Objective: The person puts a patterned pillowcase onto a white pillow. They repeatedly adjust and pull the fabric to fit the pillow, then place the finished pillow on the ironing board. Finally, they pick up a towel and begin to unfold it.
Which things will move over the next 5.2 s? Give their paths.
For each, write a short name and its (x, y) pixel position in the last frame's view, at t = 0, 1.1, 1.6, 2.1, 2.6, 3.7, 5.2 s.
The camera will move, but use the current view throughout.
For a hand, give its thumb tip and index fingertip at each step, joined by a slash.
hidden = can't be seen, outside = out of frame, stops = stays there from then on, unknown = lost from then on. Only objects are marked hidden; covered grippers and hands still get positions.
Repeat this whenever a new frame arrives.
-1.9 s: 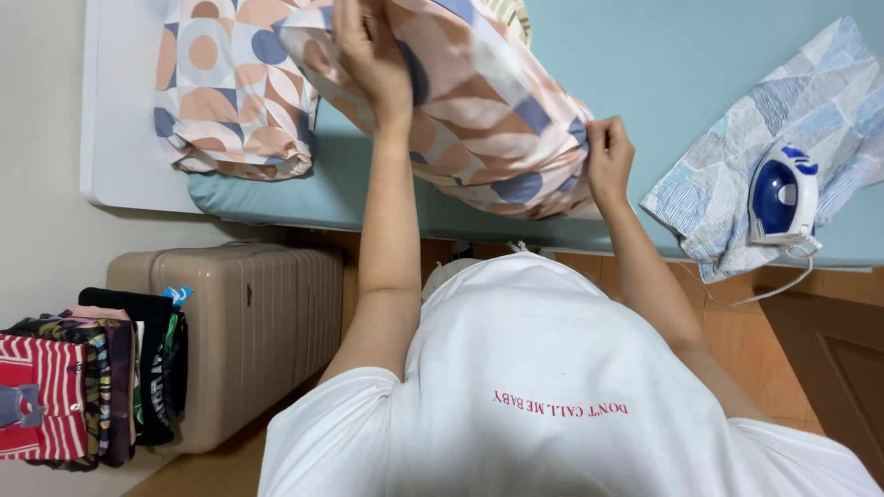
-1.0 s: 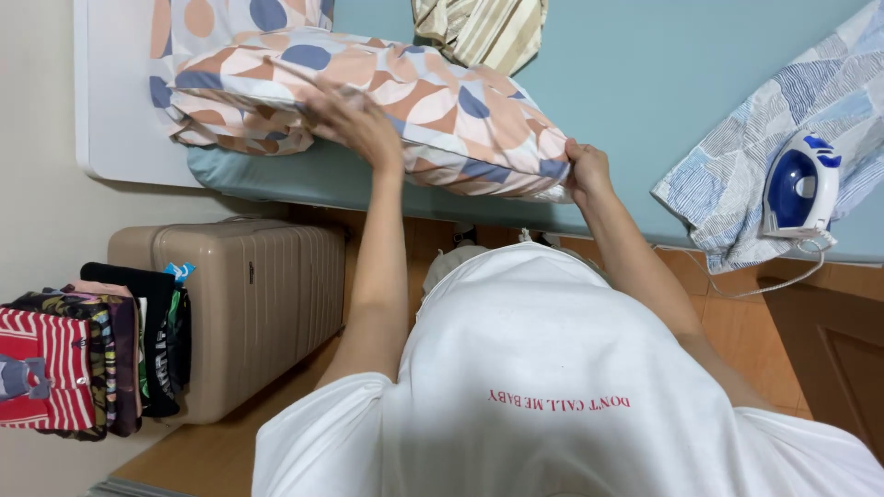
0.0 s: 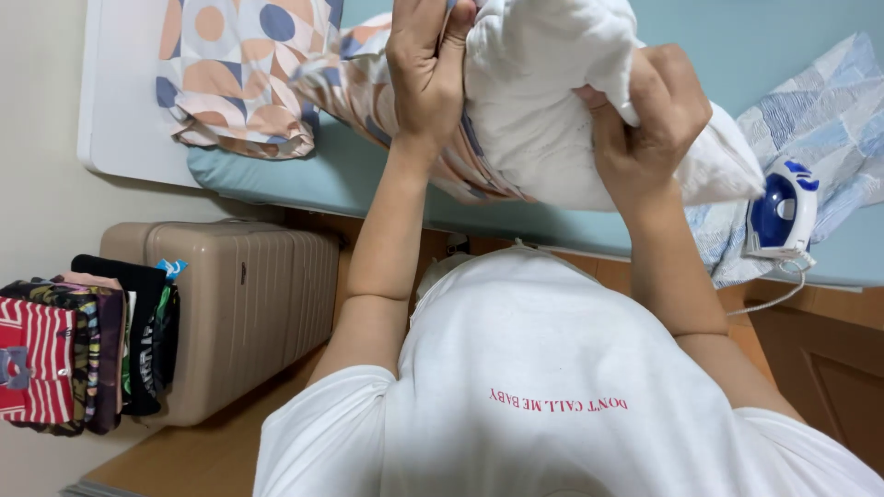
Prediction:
peach and blue patterned pillowcase: (380, 97) (361, 118) (421, 149) (440, 172) (520, 124) (557, 139) (559, 162)
white quilted pillow: (580, 104) (507, 74) (490, 35) (435, 48) (488, 9) (512, 33) (522, 99)
left hand: (466, 13)/outside (489, 135)/(488, 155) (412, 87)/(428, 91) (490, 111)/(469, 104) (403, 66)/(370, 86) (397, 69)/(374, 70) (441, 89)/(439, 86)
right hand: (585, 78)/(602, 56) (445, 107)/(428, 46) (519, 128)/(521, 124) (554, 138)/(561, 131) (741, 21)/(743, 22) outside/(849, 1) (574, 60)/(586, 41)

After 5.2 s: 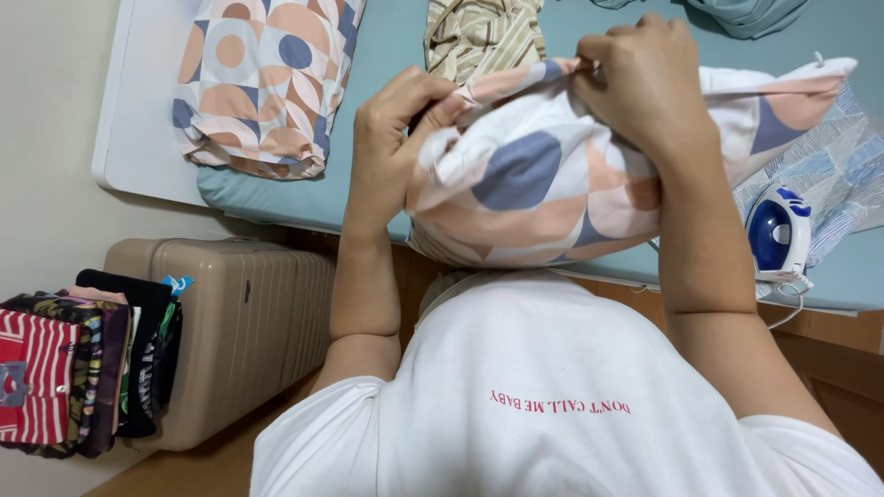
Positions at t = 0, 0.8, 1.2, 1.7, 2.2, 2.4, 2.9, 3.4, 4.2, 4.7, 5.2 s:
peach and blue patterned pillowcase: (566, 173) (548, 155) (536, 151) (498, 100) (507, 75) (424, 92) outside outside (201, 59) stops
white quilted pillow: (532, 113) (552, 74) (562, 54) hidden hidden hidden hidden hidden hidden hidden hidden
beige striped towel: (483, 37) (483, 37) (483, 37) (483, 37) (483, 37) (483, 37) (483, 37) (483, 37) (483, 37) outside (408, 52)
left hand: (461, 98)/(457, 97) (319, 60)/(336, 83) (363, 53)/(356, 53) (366, 87)/(370, 81) (413, 119)/(369, 95) (350, 64)/(299, 37) outside (223, 33)/(196, 1) (409, 40)/(410, 31) (429, 55)/(409, 53) (401, 68)/(412, 70)
right hand: (578, 81)/(589, 63) (824, 39)/(816, 35) (707, 73)/(733, 92) (584, 164)/(586, 153) (537, 144)/(538, 134) (506, 90)/(497, 88) outside (246, 56)/(281, 41) (478, 55)/(504, 76) (458, 40)/(460, 47) (413, 129)/(450, 56)

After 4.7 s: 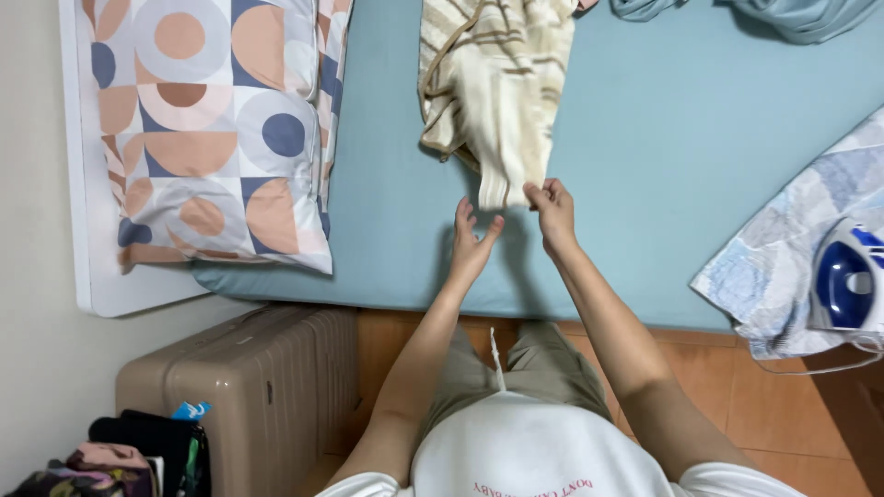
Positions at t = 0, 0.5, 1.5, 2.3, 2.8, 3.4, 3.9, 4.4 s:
beige striped towel: (495, 90) (484, 253) (502, 489) (489, 416) (486, 457) (512, 453) (484, 430) (481, 400)
left hand: (500, 218)/(470, 198) (495, 312)/(500, 290) outside outside/(404, 492) outside outside outside outside
right hand: (528, 184)/(531, 188) (520, 387)/(563, 320) outside outside outside outside outside outside/(561, 481)

